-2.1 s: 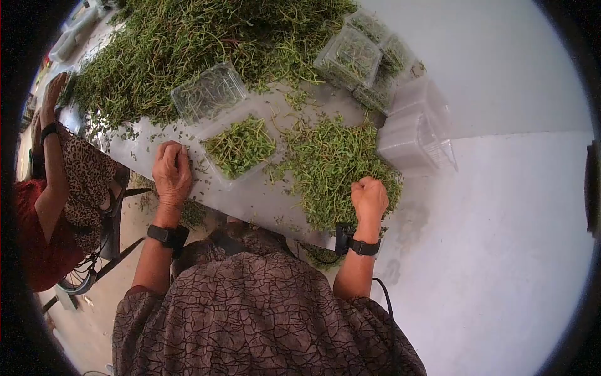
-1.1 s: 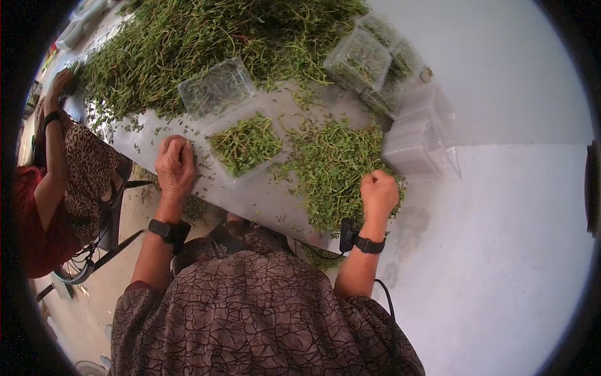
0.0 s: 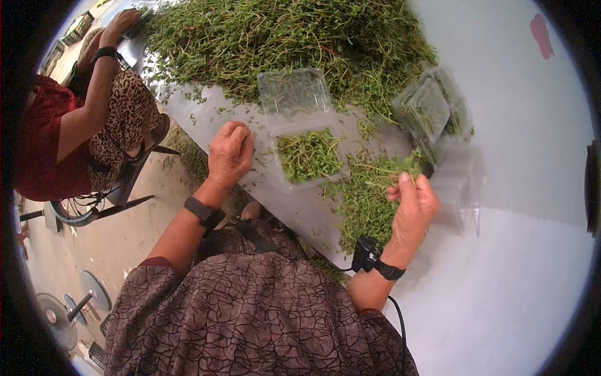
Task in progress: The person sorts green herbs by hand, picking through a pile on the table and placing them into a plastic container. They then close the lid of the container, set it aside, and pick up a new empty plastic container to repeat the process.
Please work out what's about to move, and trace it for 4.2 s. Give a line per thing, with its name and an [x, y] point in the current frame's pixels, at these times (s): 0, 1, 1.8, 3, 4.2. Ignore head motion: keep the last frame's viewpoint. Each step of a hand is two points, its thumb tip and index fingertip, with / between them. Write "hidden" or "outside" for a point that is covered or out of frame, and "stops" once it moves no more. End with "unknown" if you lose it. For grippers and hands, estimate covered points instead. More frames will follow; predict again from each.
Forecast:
small bunch of green herb sprigs: [393, 169] [325, 152] [317, 144] hidden hidden
right hand: [405, 172]/[399, 183] [345, 155]/[351, 145] [328, 147]/[334, 140] [338, 158]/[339, 147] [332, 180]/[335, 169]

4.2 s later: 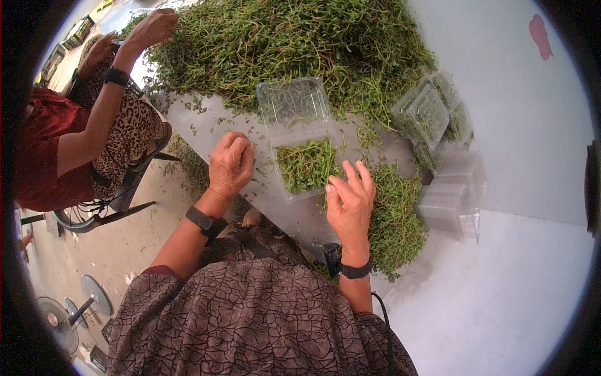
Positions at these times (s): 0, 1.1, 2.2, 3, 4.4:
right hand: [332, 189]/[334, 178] [327, 181]/[335, 169] [387, 197]/[397, 186] [413, 226]/[419, 220] [326, 187]/[331, 175]

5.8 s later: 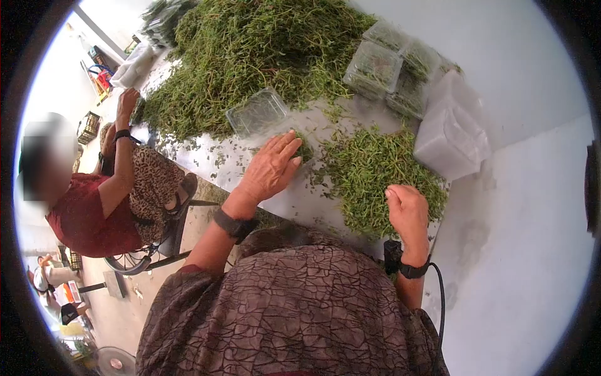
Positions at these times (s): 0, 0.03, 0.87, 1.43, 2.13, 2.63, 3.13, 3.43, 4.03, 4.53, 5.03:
small bunch of green herb sprigs: hidden hidden hidden hidden [396, 153] [271, 153] hidden hidden hidden hidden hidden
left hand: [296, 161]/[298, 144] [297, 160]/[298, 143] [260, 155]/[264, 144] [236, 160]/[239, 155] [241, 155]/[242, 152] stops
right hand: [389, 192]/[390, 189] [389, 192]/[390, 189] [407, 182]/[412, 173] [406, 177]/[409, 175] [399, 167]/[401, 163] [282, 151]/[280, 147] [351, 146]/[351, 138] [387, 163]/[391, 156] [394, 152]/[399, 153] [395, 158]/[397, 158] [333, 136]/[334, 132]

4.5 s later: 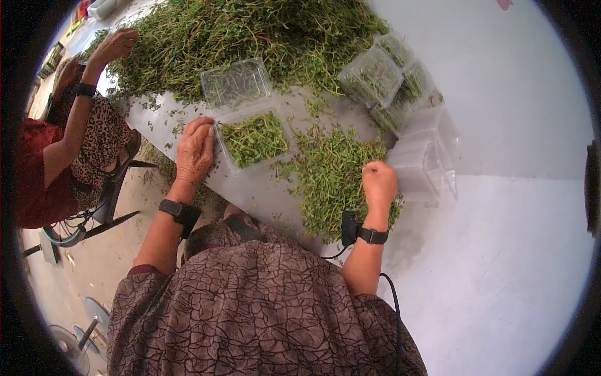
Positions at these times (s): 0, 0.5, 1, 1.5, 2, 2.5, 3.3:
pale plastic stool: hidden hidden hidden [314, 265] [314, 265] [314, 265] [322, 285]
left hand: [211, 131]/[211, 128] [210, 130]/[210, 129] [210, 130]/[211, 128] [206, 131]/[208, 124] [200, 130]/[201, 122] stops
right hand: [367, 169]/[367, 169] [323, 139]/[324, 134] [323, 216]/[323, 213] [312, 276]/[311, 277] [296, 288]/[296, 288] [319, 274]/[322, 270] [275, 262]/[280, 261]

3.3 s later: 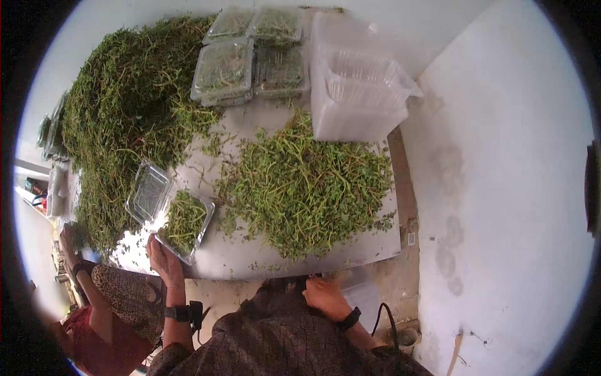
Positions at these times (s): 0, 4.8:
left hand: [160, 244]/[157, 235] [153, 240]/[141, 228]

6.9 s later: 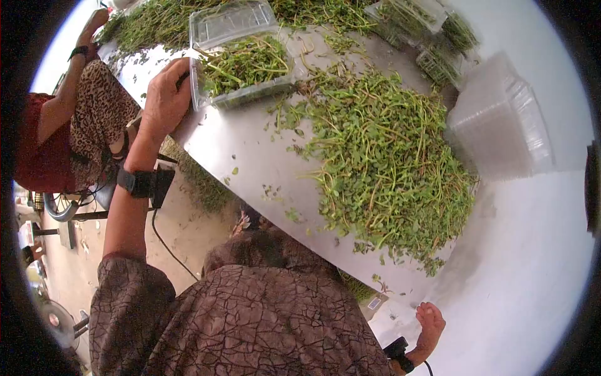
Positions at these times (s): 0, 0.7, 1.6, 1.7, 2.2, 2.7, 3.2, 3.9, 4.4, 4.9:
left hand: [190, 74]/[194, 62] [187, 82]/[193, 64] [185, 79]/[193, 62] [182, 77]/[189, 60] [178, 71]/[184, 57] [220, 115]/[222, 111] [367, 339]/[409, 332] outside/[424, 373] [386, 373]/[413, 367] [217, 102]/[213, 72]
right hand: [427, 309]/[425, 305] [528, 354]/[528, 347] unknown

